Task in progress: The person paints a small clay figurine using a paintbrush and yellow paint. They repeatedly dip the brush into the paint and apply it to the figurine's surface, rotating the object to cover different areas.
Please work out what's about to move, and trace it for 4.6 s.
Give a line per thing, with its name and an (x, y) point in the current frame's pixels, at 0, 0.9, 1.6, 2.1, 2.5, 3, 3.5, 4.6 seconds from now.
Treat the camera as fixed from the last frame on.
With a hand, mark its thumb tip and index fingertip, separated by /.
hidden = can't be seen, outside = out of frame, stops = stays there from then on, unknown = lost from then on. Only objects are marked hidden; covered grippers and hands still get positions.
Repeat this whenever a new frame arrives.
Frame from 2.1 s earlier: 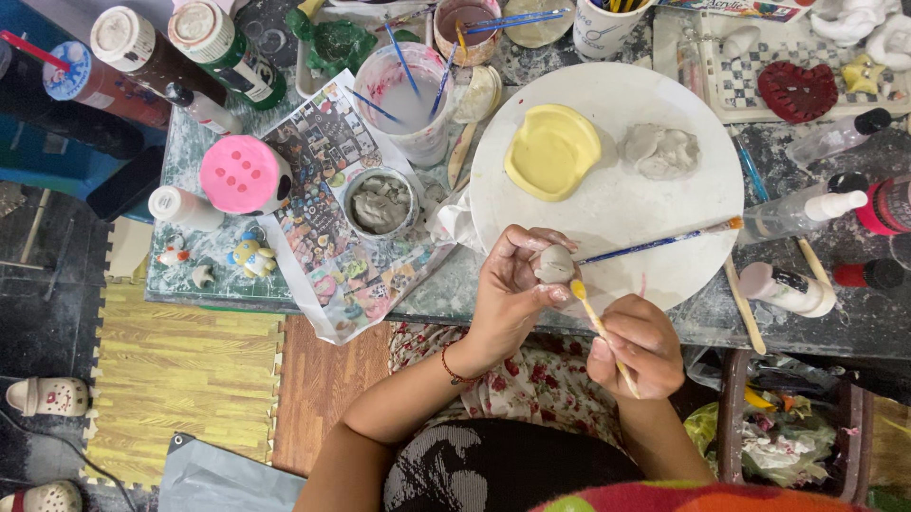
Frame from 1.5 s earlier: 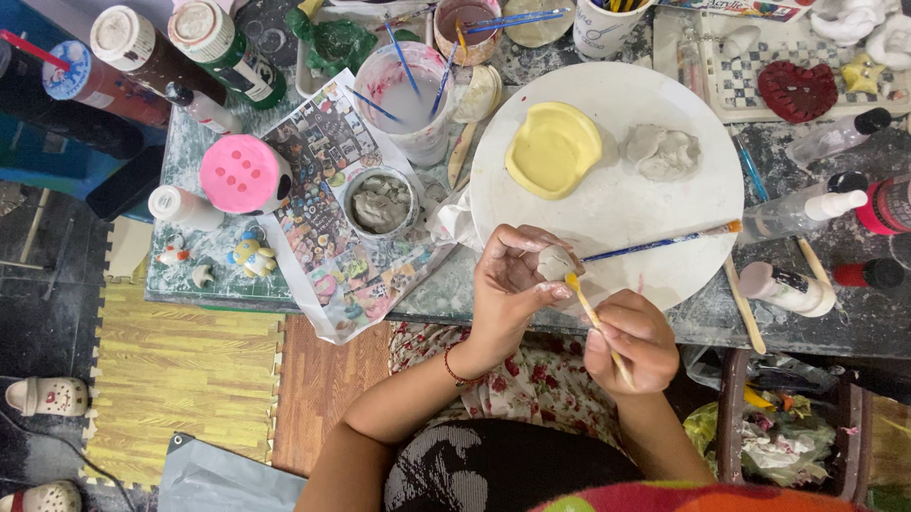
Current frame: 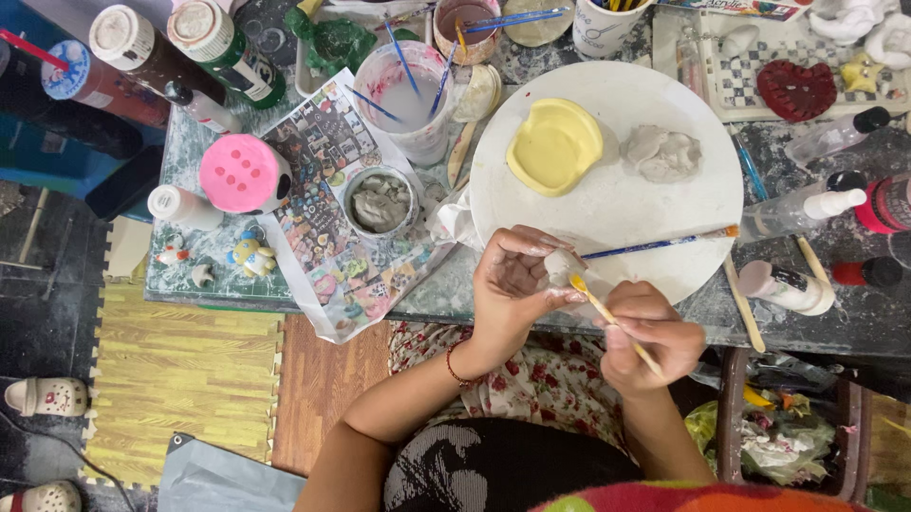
small gray clay figurine: (561, 267) (590, 258) (575, 278) (572, 282) (571, 282) (570, 281) (563, 275) (560, 275)
yellow sculpting tool: (616, 326) (679, 293) (634, 335) (624, 339) (621, 340) (612, 337) (614, 343) (603, 335)
left hand: (574, 294)/(542, 254) (561, 273)/(587, 229) (557, 287)/(580, 266) (557, 290)/(583, 274) (558, 290)/(586, 279) (556, 288)/(587, 274) (551, 282)/(581, 268) (553, 280)/(579, 264)
right hand: (616, 329)/(645, 321) (686, 300)/(695, 292) (630, 333)/(660, 326) (618, 334)/(648, 331) (614, 337)/(647, 331) (605, 338)/(635, 329) (602, 338)/(639, 332) (591, 330)/(625, 325)

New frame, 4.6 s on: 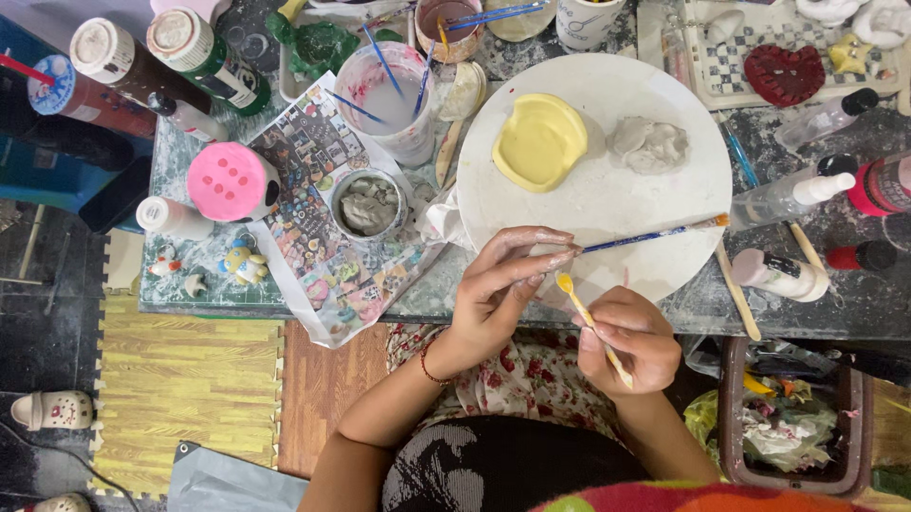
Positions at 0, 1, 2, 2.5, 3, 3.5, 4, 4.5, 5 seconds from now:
yellow sculpting tool: (595, 330) (656, 302) (640, 317) (633, 308) (645, 300) (644, 301) (612, 331) (602, 335) (581, 339)
left hand: (543, 275)/(568, 259) (567, 303)/(534, 227) (568, 310)/(529, 227) (565, 310)/(528, 228) (564, 311)/(529, 232) (565, 311)/(530, 232) (566, 306)/(532, 233) (567, 299)/(529, 238) (559, 294)/(523, 246)
right hand: (584, 325)/(617, 319) (640, 300)/(662, 287) (632, 309)/(664, 303) (626, 307)/(658, 299) (644, 299)/(669, 289) (642, 298)/(664, 287) (593, 325)/(616, 321) (591, 328)/(618, 328) (575, 330)/(598, 339)

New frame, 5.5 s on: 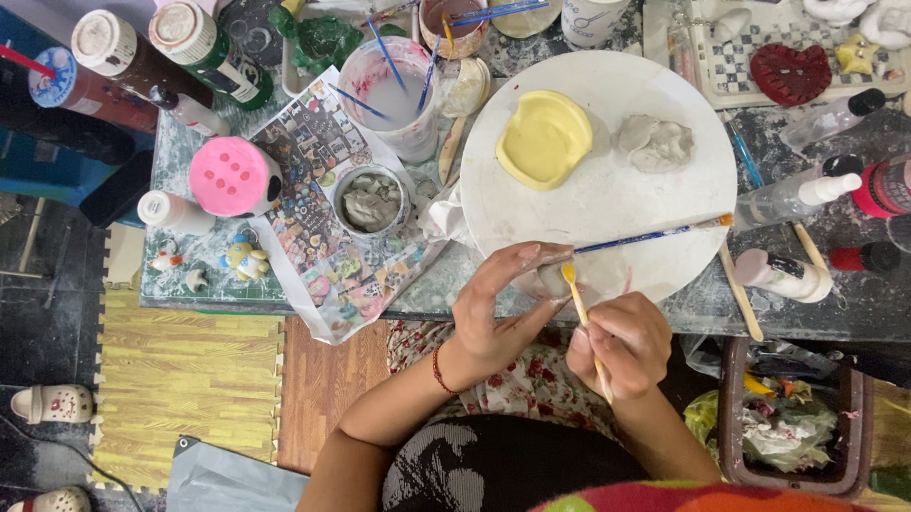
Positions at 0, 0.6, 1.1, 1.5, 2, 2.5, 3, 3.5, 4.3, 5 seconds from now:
small gray clay figurine: (554, 280) (555, 276) (557, 274) (550, 261) (549, 261) (558, 276) (554, 273) (555, 273) (554, 260) (590, 272)
yellow sculpting tool: (588, 334) (569, 343) (661, 321) (643, 278) (646, 287) (654, 322) (636, 326) (643, 332) (664, 268) (665, 250)
left hand: (558, 296)/(529, 254) (561, 290)/(530, 246) (559, 301)/(542, 211) (548, 281)/(541, 196) (548, 281)/(541, 198) (552, 301)/(560, 209) (550, 295)/(556, 211) (547, 296)/(555, 215) (553, 273)/(559, 194) (562, 266)/(589, 217)
right hand: (572, 321)/(584, 323) (553, 332)/(569, 336) (667, 329)/(684, 306) (583, 300)/(615, 290) (612, 295)/(618, 283) (657, 337)/(662, 308) (639, 334)/(632, 308) (653, 344)/(656, 315) (598, 287)/(632, 278) (584, 288)/(640, 271)

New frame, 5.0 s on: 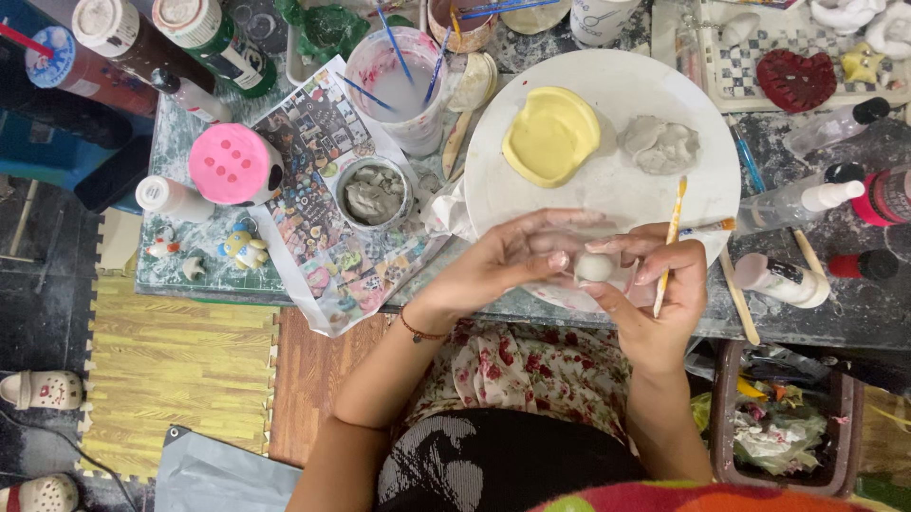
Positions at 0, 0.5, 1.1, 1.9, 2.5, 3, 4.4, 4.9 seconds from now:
small gray clay figurine: (594, 266) (583, 283) (596, 249) (594, 283) (585, 276) (586, 282) (576, 286) (578, 291)
yellow sculpting tool: (669, 246) (674, 249) (695, 234) (680, 269) (682, 270) (676, 276) (733, 276) (720, 305)
left hand: (566, 259)/(595, 211) (560, 276)/(593, 261) (578, 300)/(583, 233) (578, 303)/(567, 278) (578, 297)/(572, 260) (571, 306)/(547, 257) (566, 302)/(573, 257) (575, 310)/(583, 274)
right hand: (587, 282)/(643, 267) (606, 297)/(652, 277) (601, 269)/(663, 258) (601, 300)/(661, 290) (596, 294)/(655, 289) (594, 298)/(651, 295) (695, 283)/(745, 278) (709, 307)/(698, 298)

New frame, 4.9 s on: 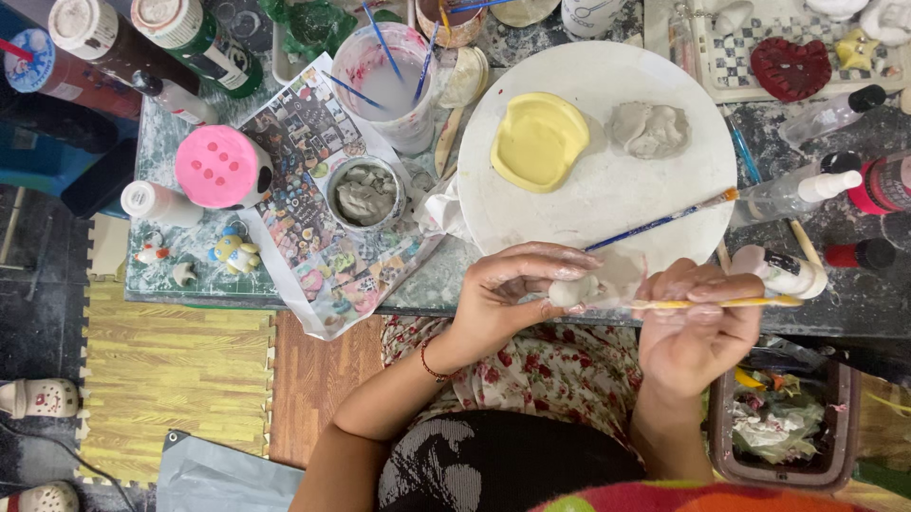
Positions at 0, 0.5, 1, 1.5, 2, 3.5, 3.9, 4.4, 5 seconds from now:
yellow sculpting tool: (715, 303) (678, 295) (675, 300) (679, 306) (676, 311) (743, 290) (655, 290) (653, 287) (710, 293)
right hand: (704, 305)/(693, 296) (677, 294)/(675, 287) (670, 304)/(673, 292) (666, 311)/(676, 294) (665, 313)/(683, 294) (727, 274)/(695, 279) (602, 289)/(613, 270) (605, 285)/(610, 279) (731, 290)/(671, 284)

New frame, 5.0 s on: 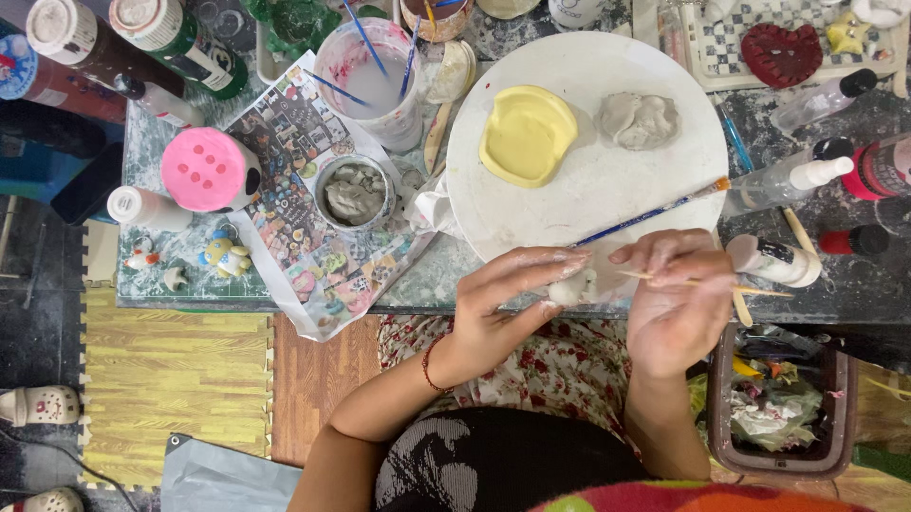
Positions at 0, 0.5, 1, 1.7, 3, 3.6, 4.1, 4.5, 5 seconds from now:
small gray clay figurine: (572, 289) (574, 295) (579, 295) (571, 272) (557, 297) (558, 297) (559, 297) (559, 303) (562, 305)
yellow sculpting tool: (703, 284) (639, 283) (647, 280) (658, 259) (667, 353) (658, 355) (676, 332) (668, 356) (667, 346)
left hand: (562, 308)/(574, 266) (568, 299)/(582, 275) (572, 300)/(589, 277) (560, 291)/(571, 247) (555, 324)/(575, 280) (559, 323)/(579, 281) (562, 323)/(580, 282) (561, 331)/(580, 290) (559, 332)/(581, 291)
right hand: (724, 281)/(664, 277) (593, 280)/(603, 268) (598, 280)/(610, 268) (627, 259)/(621, 258) (675, 373)/(674, 338) (654, 366)/(651, 335) (692, 338)/(675, 316) (677, 367)/(675, 336) (677, 347)/(670, 325)

